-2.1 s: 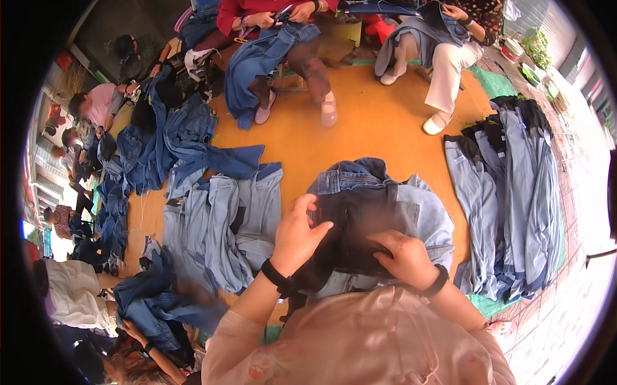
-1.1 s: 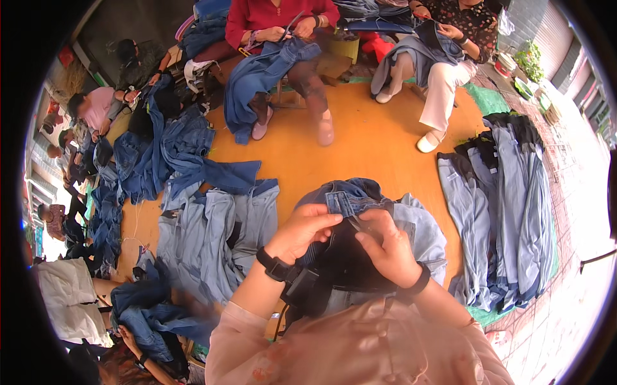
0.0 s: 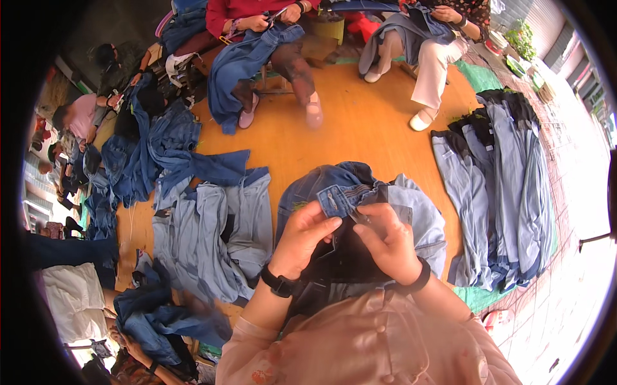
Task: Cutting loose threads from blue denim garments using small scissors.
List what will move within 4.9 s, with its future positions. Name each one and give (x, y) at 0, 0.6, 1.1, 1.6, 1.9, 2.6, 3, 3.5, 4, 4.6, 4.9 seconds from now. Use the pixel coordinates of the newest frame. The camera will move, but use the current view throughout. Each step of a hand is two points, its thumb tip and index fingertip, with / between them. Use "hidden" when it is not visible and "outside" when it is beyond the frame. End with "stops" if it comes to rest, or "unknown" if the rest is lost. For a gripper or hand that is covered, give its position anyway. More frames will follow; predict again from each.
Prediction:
inside-out blue jeans with black waistband: (362, 231) (360, 231) (361, 232) (359, 229) (361, 226) (360, 229) (360, 227) (362, 230) (368, 234) (375, 236) (386, 238)
small black thread snips: (361, 218) (366, 215) (360, 217) (358, 217) (348, 225) (375, 199) (346, 221) (341, 220) (428, 193) (449, 248) (431, 236)
left hand: (338, 217)/(343, 210) (339, 223)/(342, 214) (337, 221)/(340, 216) (338, 220)/(340, 209) (338, 224)/(339, 218) (335, 227)/(338, 217) (331, 226)/(332, 226) (327, 225)/(330, 225) (325, 237)/(330, 220) (310, 227)/(315, 212) (340, 234)/(347, 219)
right hand: (362, 227)/(365, 210) (361, 222)/(365, 208) (358, 227)/(362, 211) (359, 226)/(363, 209) (349, 232)/(350, 214) (371, 209)/(373, 196) (348, 231)/(348, 214) (342, 228)/(339, 214) (423, 201)/(426, 184) (441, 248)/(447, 249) (424, 248)/(432, 226)

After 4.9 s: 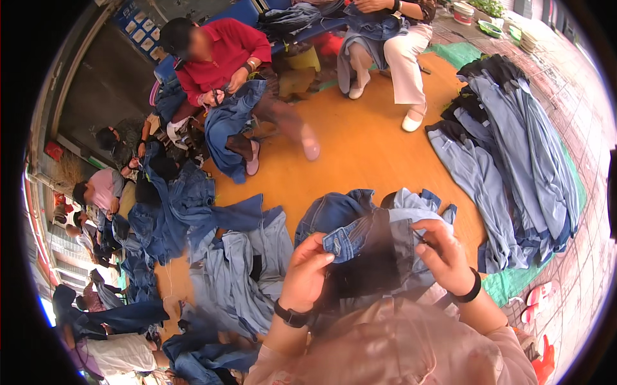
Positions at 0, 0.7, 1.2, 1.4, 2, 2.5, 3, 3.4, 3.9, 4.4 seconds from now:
inside-out blue jeans with black waistband: (376, 250) (368, 246) (369, 242) (367, 242) (373, 259) (372, 261) (365, 254) (360, 256) (355, 263) (372, 261)
small black thread snips: (421, 239) (355, 258) (362, 256) (368, 257) (436, 246) (414, 254) (386, 261) (359, 268) (362, 235) (355, 249)
left hand: (330, 255)/(333, 241) (330, 261)/(335, 239) (333, 258)/(336, 238) (332, 258)/(338, 238) (319, 326)/(325, 325) (336, 321)/(340, 320) (291, 304)/(301, 300) (303, 273)/(305, 271) (290, 275)/(283, 269) (343, 250)/(348, 244)
right hand: (417, 252)/(419, 229) (357, 266)/(354, 249) (360, 265)/(354, 249) (368, 274)/(361, 256) (428, 250)/(427, 239) (371, 227)/(373, 224) (334, 306)/(324, 302) (352, 273)/(345, 266) (360, 245)/(360, 244) (355, 264)/(342, 243)

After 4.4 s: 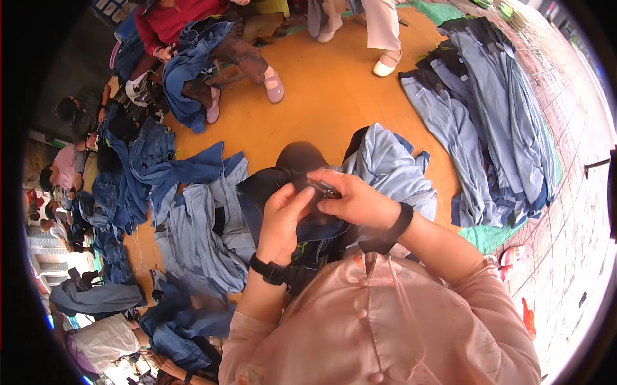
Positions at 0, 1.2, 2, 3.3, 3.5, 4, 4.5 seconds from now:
inside-out blue jeans with black waistband: (342, 202) (333, 199) (357, 199) (355, 207) (353, 198) (342, 199) (324, 205)
small black thread snips: (323, 188) (353, 175) hidden hidden (370, 246) (384, 233) (331, 168)
left hand: (309, 190)/(314, 183) (288, 217)/(288, 222) (312, 227)/(328, 215) (281, 203)/(296, 189) (250, 209)/(263, 193) (263, 218)/(266, 196) (258, 213)/(262, 212)
right hand: (323, 205)/(307, 182) (344, 191)/(339, 181) (371, 257)/(366, 252) (372, 252)/(366, 245) (370, 254)/(356, 243) (389, 233)/(378, 230) (333, 180)/(327, 168)

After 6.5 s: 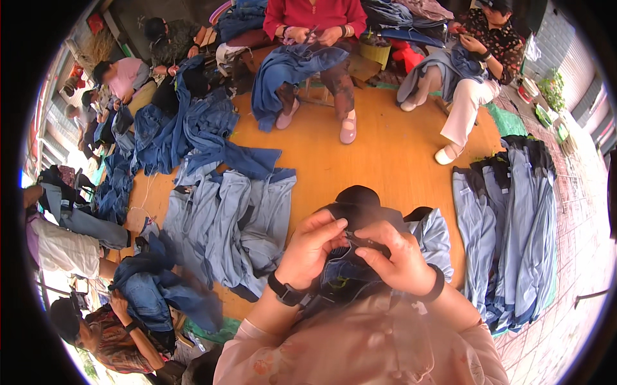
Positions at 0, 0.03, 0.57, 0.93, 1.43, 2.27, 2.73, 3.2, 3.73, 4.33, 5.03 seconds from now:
inside-out blue jeans with black waistband: (374, 245) (374, 246) (382, 253) (370, 246) (418, 165) (384, 232) (386, 244) (383, 247) (396, 246) (395, 241) (403, 239)
small black thread snips: (364, 243) (364, 243) (456, 242) (500, 238) (538, 233) (440, 257) (433, 324) (431, 331) (431, 292) (413, 285) (403, 278)
left hand: (342, 220)/(339, 226) (342, 221)/(339, 226) (295, 247)/(313, 232) (282, 191)/(293, 182) (248, 176)/(259, 156) (320, 242)/(320, 234) (309, 257)/(314, 250) (306, 271)/(311, 260) (351, 253)/(359, 239) (394, 269)/(398, 266) (391, 266)/(393, 264)
right hand: (360, 253)/(363, 233) (361, 253)/(363, 234) (441, 218)/(439, 199) (444, 213)/(444, 210) (527, 232)/(530, 226) (443, 258)/(441, 244) (428, 326)/(432, 319) (421, 334)/(425, 327) (433, 301)/(430, 291) (410, 292)/(415, 279) (402, 286)/(406, 276)

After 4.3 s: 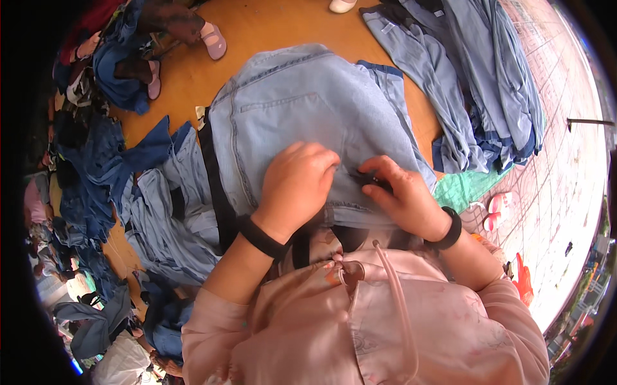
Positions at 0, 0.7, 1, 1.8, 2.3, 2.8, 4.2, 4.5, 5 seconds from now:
small black thread snips: (368, 177) (349, 176) (349, 174) (351, 176) (367, 186) (366, 207) hidden hidden (285, 193)
left hand: (330, 170)/(333, 162) (324, 167)/(324, 164) (324, 166)/(324, 163) (313, 159)/(312, 158) (272, 207)/(271, 204) (325, 215)/(321, 204) (217, 166)/(189, 148) (217, 161)/(210, 144) (240, 146)/(238, 142)
right hand: (370, 190)/(367, 168) (354, 186)/(352, 171) (353, 185)/(350, 170) (358, 185)/(352, 171) (368, 198)/(363, 178) (371, 216)/(361, 196) (368, 205)/(358, 183) (353, 210)/(340, 190) (296, 211)/(277, 187)

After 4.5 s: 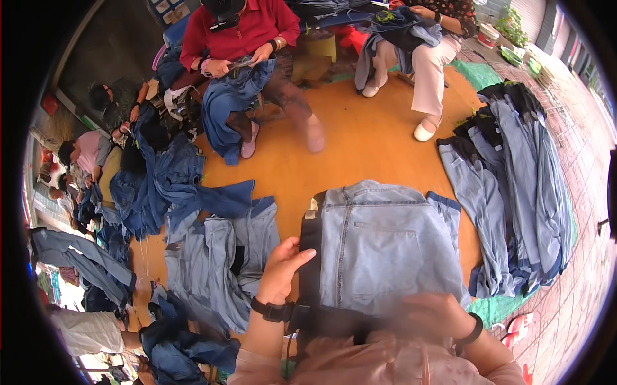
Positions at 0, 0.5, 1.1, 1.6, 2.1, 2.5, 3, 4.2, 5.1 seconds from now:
inside-out blue jeans with black waistband: (379, 250) (388, 252) (392, 252) (388, 253) (387, 254) (387, 253) (387, 255) (370, 253) (369, 261)
small black thread snips: hidden (371, 295) (405, 258) (395, 259) (390, 258) (403, 253) (388, 254) (394, 278) (379, 287)
left hand: (313, 254)/(307, 236) (340, 251)/(332, 244) (354, 247)/(353, 238) (361, 259)/(356, 238) (362, 260)/(361, 242) (364, 261)/(362, 242) (365, 263)/(363, 243) (312, 296)/(311, 284) (314, 298)/(317, 285)
right hand: (407, 316)/(402, 300) (374, 308)/(367, 289) (402, 269)/(402, 248) (394, 268)/(390, 250) (391, 267)/(387, 250) (397, 261)/(395, 242) (388, 265)/(387, 246) (393, 288)/(388, 272) (379, 295)/(374, 280)

